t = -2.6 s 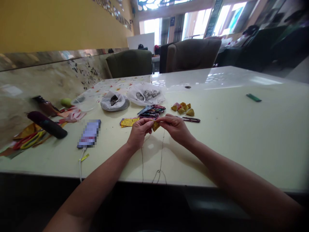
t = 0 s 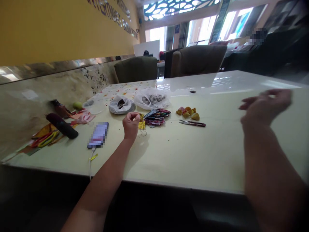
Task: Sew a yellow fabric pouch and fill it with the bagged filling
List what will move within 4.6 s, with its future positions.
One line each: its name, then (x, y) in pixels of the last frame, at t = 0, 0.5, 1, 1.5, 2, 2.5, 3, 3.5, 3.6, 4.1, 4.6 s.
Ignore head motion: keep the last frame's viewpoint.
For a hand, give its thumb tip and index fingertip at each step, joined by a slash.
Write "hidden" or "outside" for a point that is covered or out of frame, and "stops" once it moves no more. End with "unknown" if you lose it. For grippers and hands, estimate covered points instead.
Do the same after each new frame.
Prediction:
small yellow fabric pouch: (140, 118) (155, 122) (143, 119) (141, 119) (158, 126) (161, 128) (161, 127) (161, 128) (161, 128) (162, 127) (161, 124)
needle with thread: (193, 111) (160, 133) (204, 113) (224, 116) (166, 128) (166, 130) (166, 129) (194, 131) stops
left hand: (140, 114)/(139, 115) (154, 120)/(152, 122) (142, 115)/(140, 116) (140, 115)/(139, 116) (159, 122)/(155, 122) (162, 124)/(158, 124) stops
right hand: (215, 89)/(208, 93) (159, 131)/(164, 135) (222, 91)/(235, 102) (229, 91)/(230, 95) (167, 122)/(168, 126) (164, 125)/(164, 128) (164, 125)/(162, 124) (165, 126)/(162, 127) stops

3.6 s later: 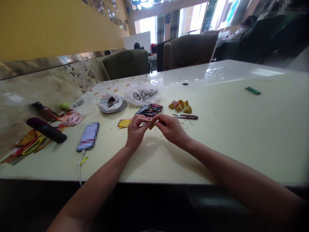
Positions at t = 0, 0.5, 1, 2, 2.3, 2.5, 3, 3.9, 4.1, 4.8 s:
small yellow fabric pouch: (151, 125) (152, 124) (151, 121) (151, 123) (151, 124) (152, 126) (154, 128) (154, 128) (153, 128) (155, 130)
needle with thread: (184, 125) (185, 125) (185, 124) (158, 126) (158, 126) (159, 127) (160, 128) (159, 129) (160, 129) (159, 134)
left hand: (152, 122)/(149, 123) (154, 123)/(151, 123) (152, 122)/(149, 123) (150, 121)/(149, 121) (150, 121)/(150, 121) (151, 122)/(151, 122) (153, 123)/(151, 124) (153, 124)/(152, 125) (153, 123)/(152, 125) (158, 127)/(156, 129)
right hand: (155, 122)/(153, 124) (155, 122)/(155, 125) (154, 121)/(154, 123) (156, 120)/(152, 122) (156, 120)/(152, 121) (156, 121)/(153, 122) (155, 121)/(153, 123) (155, 122)/(154, 124) (156, 122)/(154, 124) (154, 123)/(158, 128)

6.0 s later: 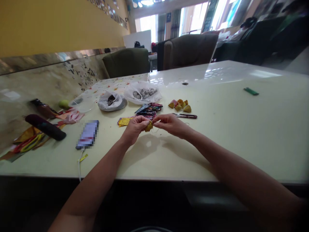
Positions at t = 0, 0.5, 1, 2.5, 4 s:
needle with thread: (156, 129) (178, 119) hidden (172, 123) (156, 127)
right hand: (153, 124)/(152, 126) (190, 98)/(189, 101) unknown

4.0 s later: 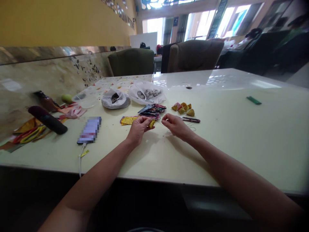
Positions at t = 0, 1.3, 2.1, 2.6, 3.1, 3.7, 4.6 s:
needle with thread: (162, 128) (194, 130) stops
dark red thread snips: (190, 120) (191, 118) (198, 103) (164, 115) (159, 118) stops
right hand: (162, 121)/(163, 124) (186, 115)/(184, 114) (195, 100)/(195, 100) (164, 112)/(162, 123) (159, 120)/(157, 120) stops

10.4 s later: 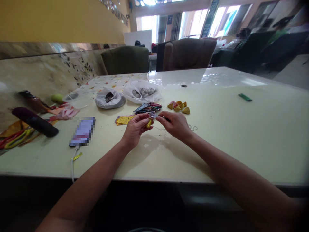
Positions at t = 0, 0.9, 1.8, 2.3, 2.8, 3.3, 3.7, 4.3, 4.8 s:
left hand: (150, 119)/(148, 116) (152, 119)/(150, 116) (152, 119)/(151, 118) (151, 118)/(151, 117) (152, 119)/(153, 118) (153, 121)/(153, 121) stops

